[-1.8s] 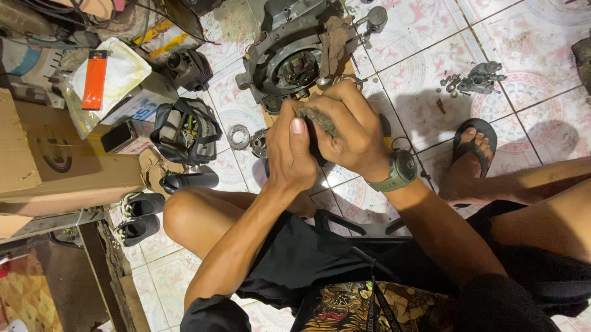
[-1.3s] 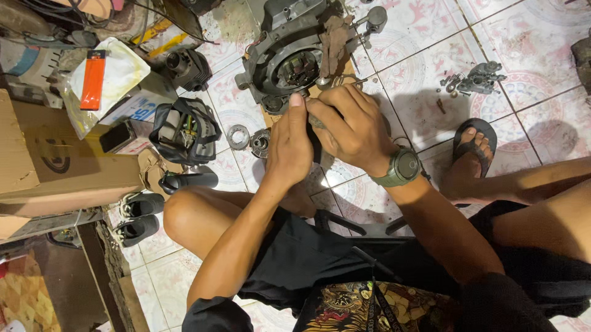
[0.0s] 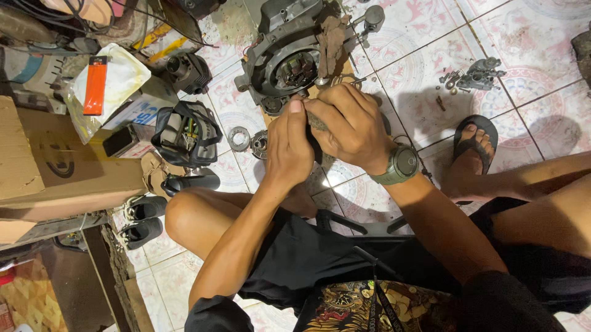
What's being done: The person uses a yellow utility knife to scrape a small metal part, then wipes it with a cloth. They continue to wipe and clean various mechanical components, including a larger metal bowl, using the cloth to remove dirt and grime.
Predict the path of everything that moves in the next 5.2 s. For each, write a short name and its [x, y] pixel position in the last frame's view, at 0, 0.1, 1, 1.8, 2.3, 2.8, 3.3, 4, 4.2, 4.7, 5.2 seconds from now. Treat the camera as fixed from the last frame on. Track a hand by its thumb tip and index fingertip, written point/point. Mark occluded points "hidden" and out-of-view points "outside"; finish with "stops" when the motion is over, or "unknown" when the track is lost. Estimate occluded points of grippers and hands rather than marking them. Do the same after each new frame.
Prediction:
dirty grey-brown cloth: [317, 122] [316, 124] [318, 118] [327, 113] [321, 117] [321, 123] [323, 122] [328, 121] [328, 121] [320, 124] [321, 126]
left hand: [289, 102]/[312, 110] [288, 106]/[314, 113] [296, 92]/[316, 101] [296, 107]/[316, 112] [295, 96]/[316, 118] [298, 103]/[322, 133] [287, 109]/[315, 126] [293, 111]/[323, 127] [298, 106]/[324, 111] [292, 110]/[314, 132] [293, 109]/[312, 137]
right hand: [316, 107]/[305, 104] [313, 106]/[304, 106] [314, 102]/[311, 100] [317, 100]/[314, 95] [316, 100]/[308, 98] [320, 105]/[313, 110] [315, 103]/[311, 98] [315, 102]/[313, 97] [318, 103]/[313, 101] [311, 108]/[308, 109] [310, 109]/[308, 114]

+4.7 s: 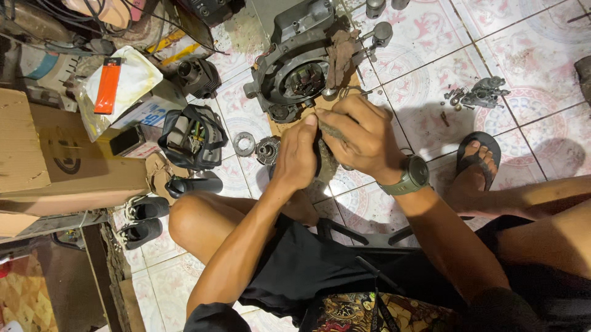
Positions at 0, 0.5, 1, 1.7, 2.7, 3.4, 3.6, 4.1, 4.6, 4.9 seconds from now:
dirty grey-brown cloth: [331, 133] [332, 135] [333, 132] [337, 129] [334, 131] [337, 126] stops
dark metal coil spring: [318, 141] [321, 146] [322, 145] [322, 141] [323, 145] [321, 134] [316, 129] stops
left hand: [303, 118]/[323, 141] [305, 118]/[321, 145] [307, 123]/[325, 139] [306, 118]/[327, 122] [304, 121]/[325, 124] [306, 118]/[322, 123] [301, 116]/[320, 116] [304, 115]/[320, 107] [299, 111]/[311, 109] [296, 116]/[315, 112]
right hand: [322, 118]/[319, 118] [321, 119]/[319, 123] [322, 120]/[320, 119] [325, 114]/[324, 108] [321, 118]/[320, 117] [321, 114]/[320, 107] [311, 121]/[314, 104] [323, 116]/[313, 98] [325, 115]/[321, 98] [320, 115]/[315, 105]

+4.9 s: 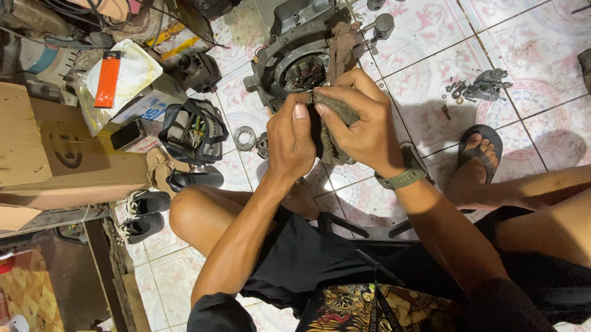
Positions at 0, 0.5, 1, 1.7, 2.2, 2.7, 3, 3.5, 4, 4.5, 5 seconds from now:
dirty grey-brown cloth: [337, 115] [339, 116] [335, 116] [328, 125] [338, 118] [345, 111] [335, 106] [318, 109] [328, 103] [326, 103] [331, 104]
dark metal coil spring: [314, 122] [323, 130] [321, 131] [317, 137] [324, 133] [299, 114] [302, 114] [301, 123] [321, 118] [320, 121] [316, 121]
left hand: [295, 105]/[315, 102] [307, 108]/[320, 116] [305, 108]/[317, 120] [308, 109]/[318, 136] [313, 108]/[315, 121] [278, 90]/[311, 117] [280, 89]/[319, 117] [286, 91]/[309, 122] [306, 100]/[317, 123] [312, 104]/[318, 135] [302, 99]/[319, 124]
right hand: [319, 105]/[315, 94] [323, 104]/[323, 99] [319, 105]/[319, 101] [319, 115]/[318, 110] [319, 105]/[321, 101] [356, 72]/[347, 64] [338, 87]/[341, 72] [311, 114]/[316, 90] [322, 103]/[325, 103] [321, 110]/[324, 111] [324, 101]/[330, 102]

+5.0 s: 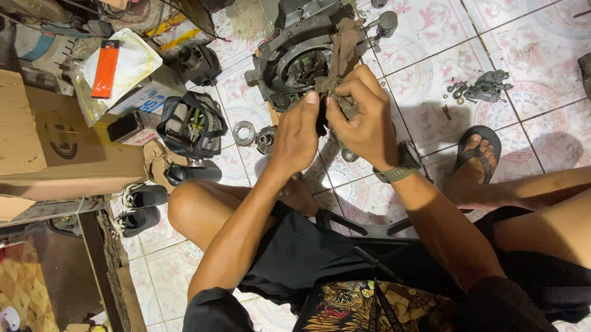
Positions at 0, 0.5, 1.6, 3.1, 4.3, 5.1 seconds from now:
dark metal coil spring: [321, 116] [325, 118] [319, 119] [324, 107] stops
left hand: [309, 93]/[324, 120] [320, 96]/[327, 125] [315, 95]/[334, 131] [309, 122]/[330, 84] [321, 109]/[330, 119] [317, 109]/[324, 121]
right hand: [331, 97]/[337, 97] [327, 99]/[338, 103] [332, 106]/[338, 105] [336, 103]/[335, 107] [343, 89]/[346, 97] [348, 89]/[359, 90]

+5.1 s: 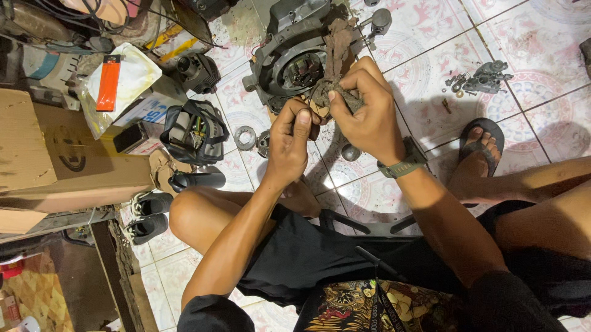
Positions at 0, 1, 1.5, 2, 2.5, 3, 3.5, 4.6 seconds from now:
dirty grey-brown cloth: [331, 96] [332, 117] [337, 121] [333, 125] [334, 117] [332, 117] [328, 121] [320, 126]
dark metal coil spring: [315, 109] [319, 115] [324, 116] [308, 117] [306, 114] [314, 121] [312, 123] [314, 133]
left hand: [305, 112]/[313, 124] [312, 121]/[322, 135] [320, 126]/[325, 137] [294, 119]/[309, 133] [291, 122]/[302, 134] [311, 131]/[312, 138] [299, 133]/[312, 142] [311, 144]/[311, 148]
right hand: [335, 91]/[345, 92] [332, 100]/[332, 106] [338, 99]/[347, 108] [343, 98]/[343, 99] [345, 95]/[335, 89] [342, 105]/[336, 102] [327, 111]/[335, 101] [331, 114]/[342, 117]

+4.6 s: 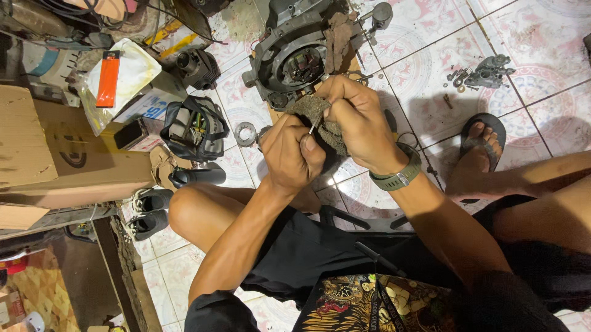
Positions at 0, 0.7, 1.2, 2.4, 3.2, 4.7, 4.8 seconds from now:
dark metal coil spring: [312, 126] [301, 116] [298, 115] [294, 124] [297, 120] [309, 112] [309, 110]
left hand: [309, 138]/[309, 142] [276, 121]/[288, 128] [276, 111]/[284, 123] [273, 111]/[292, 125] [280, 113]/[292, 111] [296, 118]/[302, 116] [296, 114]/[300, 114]
right hand: [329, 108]/[341, 111] [330, 107]/[331, 107] [331, 95]/[330, 95] [318, 114]/[310, 98] [313, 115]/[308, 101] [313, 113]/[314, 109] [314, 109]/[311, 107]

